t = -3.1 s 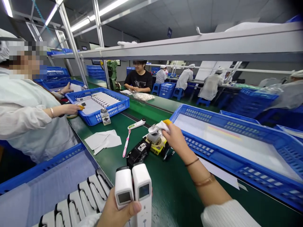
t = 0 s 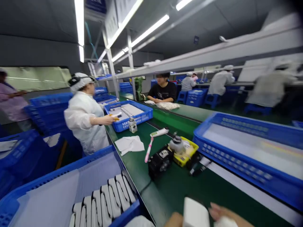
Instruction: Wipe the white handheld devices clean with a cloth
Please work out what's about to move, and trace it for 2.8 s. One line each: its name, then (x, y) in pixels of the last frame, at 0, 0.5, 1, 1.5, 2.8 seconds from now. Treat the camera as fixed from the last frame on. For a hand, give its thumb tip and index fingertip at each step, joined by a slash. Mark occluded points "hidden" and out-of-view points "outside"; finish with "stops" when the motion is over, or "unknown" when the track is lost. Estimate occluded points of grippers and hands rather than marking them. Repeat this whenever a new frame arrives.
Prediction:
pair of white handheld thermometers: (196, 215) outside outside outside outside
white wiping cloth: hidden outside outside outside (247, 222)

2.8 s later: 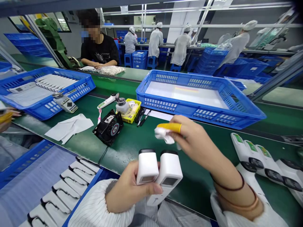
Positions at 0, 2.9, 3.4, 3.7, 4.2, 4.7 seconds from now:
pair of white handheld thermometers: (159, 175) hidden (172, 130) (168, 124) (180, 137) (179, 138)
white wiping cloth: (165, 134) (200, 127) stops

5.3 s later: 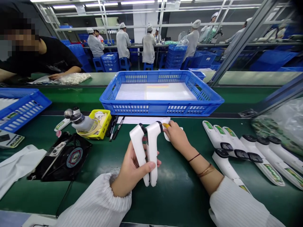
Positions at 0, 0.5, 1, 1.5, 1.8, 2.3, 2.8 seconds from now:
pair of white handheld thermometers: (147, 150) (145, 196) (142, 203) (139, 222) (136, 226) (135, 224) (135, 217)
white wiping cloth: (167, 129) (120, 177) (180, 140) (138, 206) (135, 207) (152, 190) (181, 156)
left hand: (156, 160)/(146, 140) (157, 199)/(144, 161) outside/(141, 173) outside/(142, 178) outside/(141, 182) outside/(140, 185) outside/(138, 180)
right hand: (164, 128)/(164, 127) (136, 166)/(132, 166) (182, 122)/(180, 121) (124, 179)/(130, 182) (125, 180)/(134, 186) (143, 173)/(139, 181) (169, 137)/(158, 140)

